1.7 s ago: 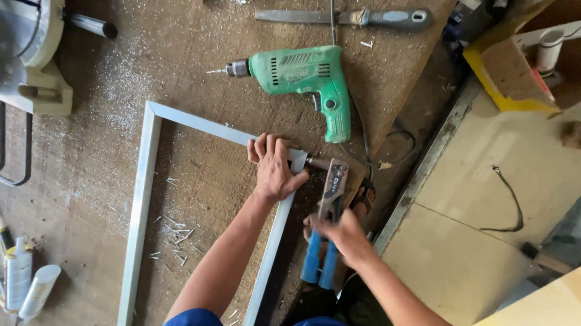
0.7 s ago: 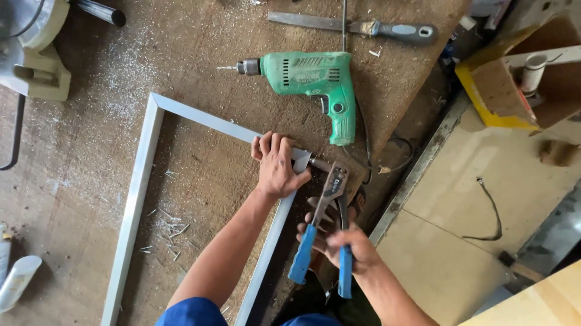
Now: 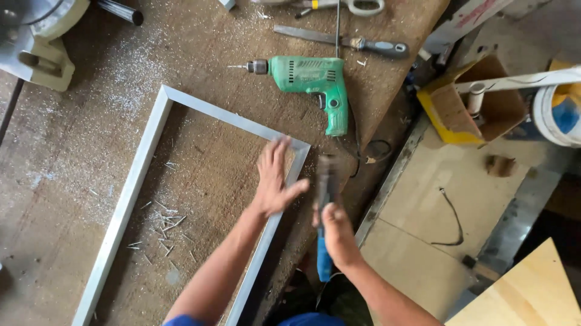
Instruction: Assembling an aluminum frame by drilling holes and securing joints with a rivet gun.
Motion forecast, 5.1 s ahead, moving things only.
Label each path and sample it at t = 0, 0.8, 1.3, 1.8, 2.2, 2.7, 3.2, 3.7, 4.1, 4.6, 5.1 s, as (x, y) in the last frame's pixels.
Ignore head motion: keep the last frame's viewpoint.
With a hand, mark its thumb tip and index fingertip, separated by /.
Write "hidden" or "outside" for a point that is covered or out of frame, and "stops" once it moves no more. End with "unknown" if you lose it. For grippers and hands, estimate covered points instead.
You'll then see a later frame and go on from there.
rivet gun with blue handles: (325, 213) (190, 195) (190, 195) (190, 195) (190, 195) (190, 195) (190, 195) (190, 195) (190, 195) (178, 260) outside
green electric drill: (310, 80) (323, 92) (388, 198) (381, 198) (380, 192) (379, 195) (379, 194) (392, 198) (337, 103) (331, 99) (331, 99)
left hand: (311, 184)/(289, 139) (313, 148)/(293, 131) (313, 156)/(295, 137) (314, 154)/(301, 140) (311, 162)/(306, 142) (309, 162)/(307, 143) (308, 164)/(305, 144) (307, 169)/(304, 147) (260, 172)/(227, 156) (188, 269)/(182, 266) outside
right hand: (331, 203)/(312, 212) (332, 111)/(338, 103) (396, 217)/(392, 198) (390, 215)/(386, 197) (400, 200)/(385, 199) (389, 204)/(384, 202) (389, 203)/(386, 201) (393, 205)/(397, 197) (341, 92)/(337, 105) (241, 219)/(237, 200) (153, 217)/(156, 214)

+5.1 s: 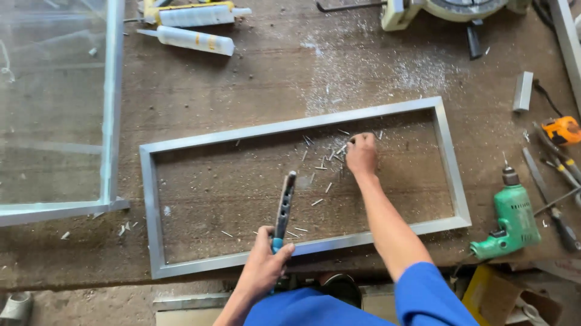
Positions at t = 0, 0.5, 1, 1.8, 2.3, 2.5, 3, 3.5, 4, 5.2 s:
rivet gun with blue handles: (282, 222) (303, 212) (324, 214) (459, 286) (446, 270) (448, 265) (435, 255) (469, 268) (436, 261) (446, 261)
small silver rivet: (349, 145) (324, 164) (351, 170) (484, 240) (469, 235) (469, 229) hidden hidden hidden hidden
left hand: (292, 245)/(283, 239) (309, 247)/(298, 239) (326, 250)/(316, 237) (450, 281)/(412, 277) (453, 233)/(466, 207) (453, 232)/(463, 207) (445, 229)/(456, 208) (455, 233)/(462, 210) stops
right hand: (350, 143)/(353, 143) (333, 166)/(328, 160) (357, 172)/(353, 164) (478, 294)/(459, 269) (468, 270)/(442, 261) (462, 272)/(448, 253) (446, 246)/(432, 249) (467, 283)/(467, 254) (445, 301)/(436, 271) (455, 295)/(439, 265)

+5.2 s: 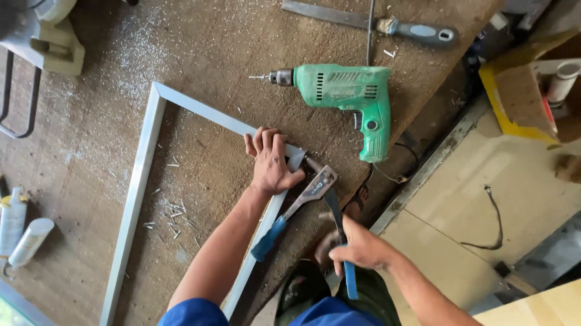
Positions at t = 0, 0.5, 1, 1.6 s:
rivet gun with blue handles: (314, 216) (310, 216) (338, 232) (447, 243)
left hand: (301, 172)/(287, 143) (302, 170)/(285, 143) (302, 170)/(283, 143) (255, 145)/(248, 126)
right hand: (333, 255)/(321, 218) (302, 230)/(295, 203) (323, 219)/(326, 220) (425, 230)/(432, 226)

